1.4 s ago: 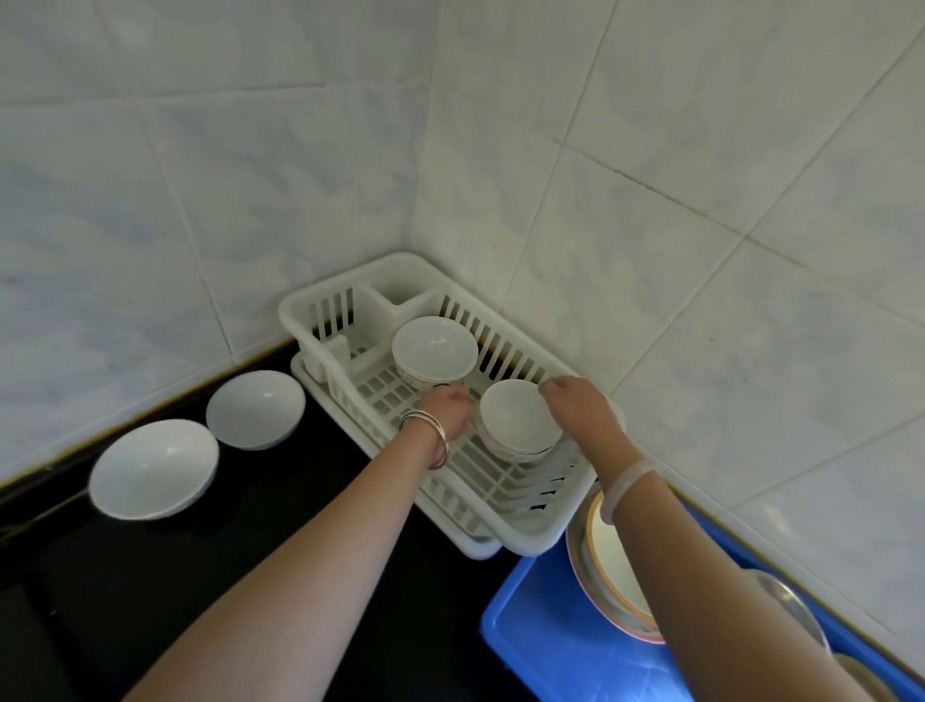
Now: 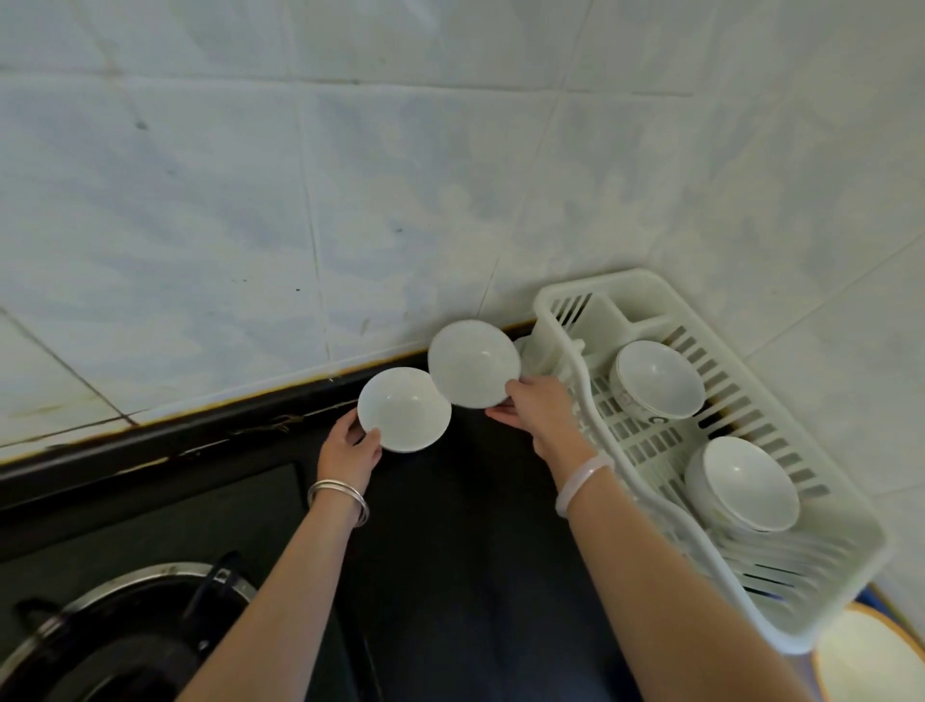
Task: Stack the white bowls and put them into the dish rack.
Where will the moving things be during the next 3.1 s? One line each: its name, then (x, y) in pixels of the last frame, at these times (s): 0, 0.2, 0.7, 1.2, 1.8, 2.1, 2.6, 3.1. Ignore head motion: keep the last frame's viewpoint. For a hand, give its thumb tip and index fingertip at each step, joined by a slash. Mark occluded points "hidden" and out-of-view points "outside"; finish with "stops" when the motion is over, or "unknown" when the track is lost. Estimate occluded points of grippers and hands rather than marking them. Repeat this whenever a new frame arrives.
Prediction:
white bowl: (474, 363) (431, 383) (408, 401) (411, 405) (625, 387) (701, 420) (673, 451) (666, 451)
white bowl: (403, 410) (397, 417) (406, 418) (411, 417) (617, 400) (688, 429) (663, 459) (656, 460)
left hand: (377, 434)/(361, 408) (364, 424)/(363, 411) (373, 415)/(365, 400) (378, 422)/(371, 397) (569, 386)/(571, 356) (646, 406)/(652, 385) (625, 426)/(637, 420) (637, 418)/(622, 412)
right hand: (505, 389)/(495, 386) (473, 400)/(465, 399) (448, 412)/(448, 414) (444, 417)/(441, 396) (675, 374)/(667, 395) (739, 430)/(733, 447) (701, 483)/(685, 490) (710, 477)/(686, 492)

